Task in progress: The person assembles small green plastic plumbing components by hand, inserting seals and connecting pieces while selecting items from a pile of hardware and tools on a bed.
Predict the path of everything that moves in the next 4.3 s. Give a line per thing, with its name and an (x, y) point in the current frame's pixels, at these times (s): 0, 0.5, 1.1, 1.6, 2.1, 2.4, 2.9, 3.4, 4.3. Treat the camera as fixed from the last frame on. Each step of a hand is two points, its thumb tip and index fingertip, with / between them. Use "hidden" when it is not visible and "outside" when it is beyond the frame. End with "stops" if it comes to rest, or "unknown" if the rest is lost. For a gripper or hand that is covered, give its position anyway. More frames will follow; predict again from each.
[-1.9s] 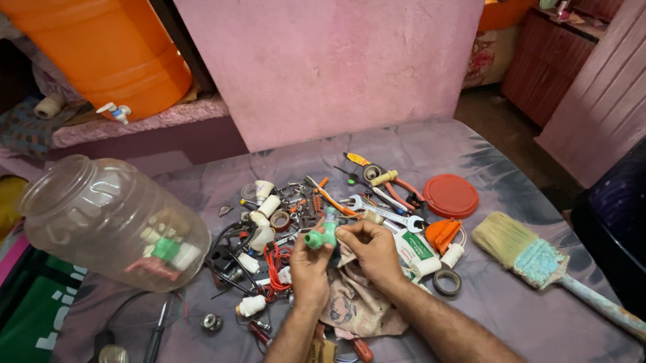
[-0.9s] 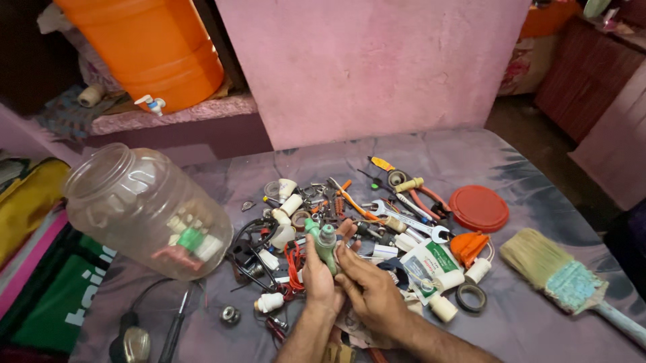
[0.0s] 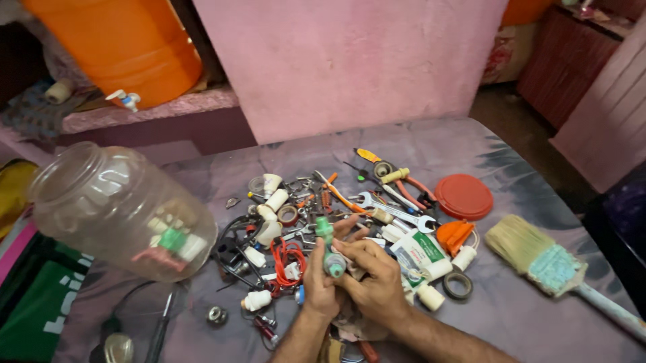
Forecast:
green plastic tap: (330, 252) (340, 241) (339, 262) (339, 235) (338, 233) (341, 235) (342, 236) (341, 237) (331, 236)
stained beige cloth rag: (355, 323) (365, 313) (366, 307) (362, 315) (365, 317) (368, 312) stops
left hand: (318, 240)/(348, 222) (331, 239)/(333, 217) (305, 231)/(336, 225) (330, 241)/(331, 223) (336, 239)/(324, 213) (339, 239)/(322, 213) (341, 239)/(325, 212) (330, 237)/(340, 221) (313, 241)/(326, 227)
right hand: (330, 278)/(335, 240) (344, 255)/(342, 250) (361, 258)/(347, 235) (347, 256)/(346, 221) (340, 246)/(334, 250) (347, 248)/(339, 241) (347, 249)/(342, 246) (350, 248)/(348, 260) (359, 237)/(358, 237)

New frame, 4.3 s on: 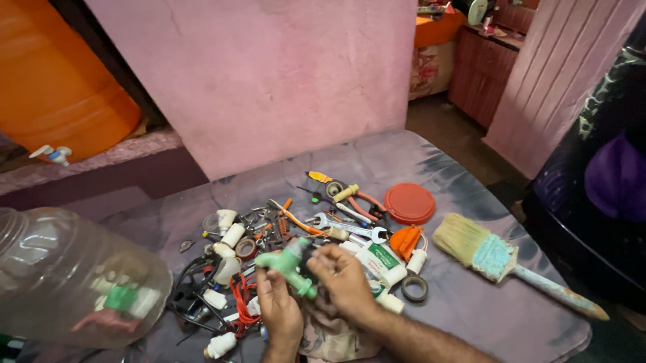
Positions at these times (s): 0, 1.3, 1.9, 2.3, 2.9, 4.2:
green plastic tap: (288, 264) (267, 273) (288, 288) (265, 279) (263, 276) (274, 277)
left hand: (269, 273)/(282, 256) (279, 269)/(268, 272) (302, 285)/(285, 282) (278, 272)/(269, 277) (273, 269)/(267, 274) (282, 269)/(278, 280)
right hand: (315, 260)/(314, 260) (310, 267)/(307, 256) (314, 257)/(317, 273) (310, 268)/(300, 259) (321, 274)/(303, 272) (309, 280)/(306, 266)

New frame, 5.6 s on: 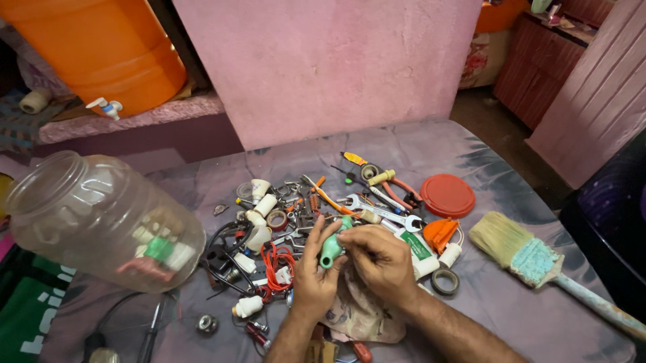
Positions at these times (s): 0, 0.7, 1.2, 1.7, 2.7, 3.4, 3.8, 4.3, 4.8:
green plastic tap: (334, 245) (332, 239) (330, 239) (318, 236) (325, 240) (314, 239) (317, 248) (320, 266) (332, 278)
left hand: (346, 257)/(322, 218) (332, 260)/(322, 223) (346, 256)/(329, 224) (311, 246)/(312, 226) (339, 249)/(319, 229) (327, 245)/(317, 240) (297, 240)/(312, 237) (297, 241)/(324, 240) (316, 245)/(333, 249)
right hand: (349, 245)/(345, 235) (346, 256)/(339, 248) (348, 247)/(348, 235) (336, 269)/(332, 260) (346, 247)/(349, 231) (342, 257)/(345, 249) (354, 242)/(360, 224) (338, 261)/(335, 248) (339, 259)/(337, 249)

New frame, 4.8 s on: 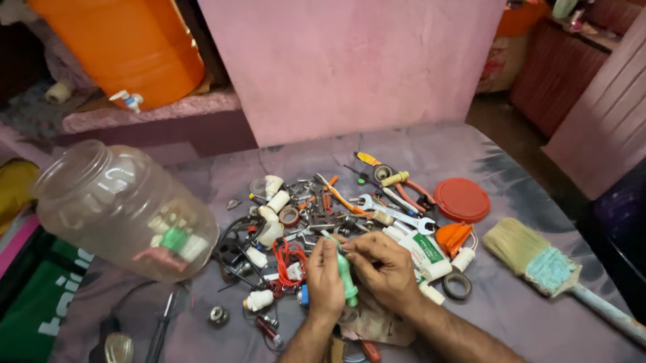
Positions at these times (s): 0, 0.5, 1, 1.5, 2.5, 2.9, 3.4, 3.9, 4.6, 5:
green plastic tap: (344, 273) (331, 258) (112, 163) (102, 158) (152, 208) (169, 226) stops
stained beige cloth rag: (370, 319) (363, 312) (360, 302) (361, 302) (357, 306) (357, 301) (347, 302) (369, 310) (372, 304) (373, 302)
white cylindrical capacitor with wires: (463, 259) (463, 259) (463, 259) (463, 259) (463, 259) (463, 259) (450, 242) (436, 223) (350, 226) (342, 230)
left hand: (329, 240)/(347, 244) (308, 233)/(331, 237) (109, 184)/(73, 172) (90, 160)/(83, 156) (165, 173)/(135, 157) (457, 300)/(469, 285) (474, 265)/(473, 261) (435, 234)/(431, 212) (351, 242)/(347, 221) (346, 241)/(340, 220)
right hand: (353, 254)/(351, 244) (348, 256)/(343, 248) (346, 253)/(343, 242) (343, 258)/(342, 247) (344, 261)/(344, 253) (340, 270)/(339, 260) (339, 273)/(338, 264) (344, 264)/(344, 251) (362, 240)/(357, 231) (362, 239)/(358, 232)

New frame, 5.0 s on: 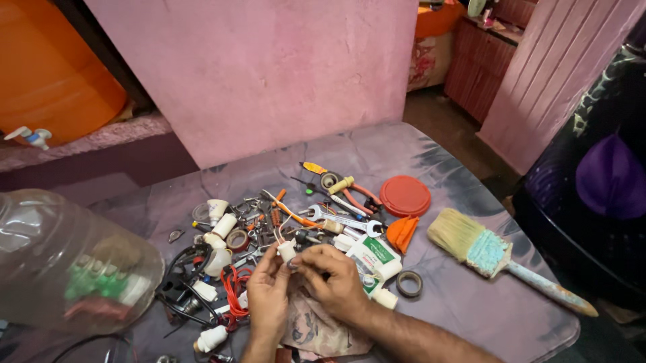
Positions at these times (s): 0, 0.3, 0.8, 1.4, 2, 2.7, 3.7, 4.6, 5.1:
stained beige cloth rag: (321, 326) (316, 327) (312, 327) (321, 325) (306, 322) (312, 308) (311, 322) (330, 326) (334, 325)
white cylindrical capacitor with wires: (288, 252) (282, 252) (284, 254) (299, 262) (292, 256) (299, 256) (288, 258) (303, 269) (311, 272)
left hand: (292, 263)/(285, 242) (282, 260)/(273, 236) (283, 259)/(278, 243) (292, 262)/(293, 246) (286, 258)/(290, 244) (293, 259)/(296, 243) (288, 262)/(289, 245) (300, 273)/(301, 251) (300, 277)/(297, 248)
right hand: (304, 261)/(299, 255) (296, 276)/(289, 269) (299, 260)/(296, 249) (304, 261)/(303, 255) (303, 271)/(302, 263) (302, 266)/(305, 257) (303, 274)/(304, 267) (314, 257)/(311, 250) (314, 260)/(310, 253)

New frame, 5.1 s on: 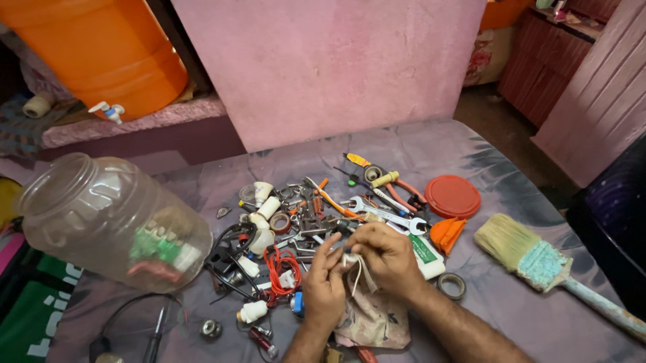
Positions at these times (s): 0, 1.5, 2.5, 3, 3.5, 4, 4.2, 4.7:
stained beige cloth rag: (370, 315) (361, 315) (362, 312) (363, 314) (359, 314) (354, 321) (356, 320) (358, 325)
white cylindrical capacitor with wires: (348, 261) (328, 251) (326, 254) (332, 254) (324, 246) (316, 251) (322, 251) (331, 255)
left hand: (338, 265)/(337, 236) (331, 252)/(327, 242) (329, 254)/(328, 235) (332, 258)/(331, 244) (323, 247)/(324, 243) (311, 251)/(317, 243) (317, 251)/(320, 241) (324, 250)/(327, 241)
right hand: (355, 249)/(352, 242) (347, 251)/(344, 240) (345, 251)/(340, 244) (342, 253)/(343, 244) (342, 260)/(341, 249) (340, 269)/(333, 261) (341, 264)/(338, 254) (344, 261)/(337, 250)

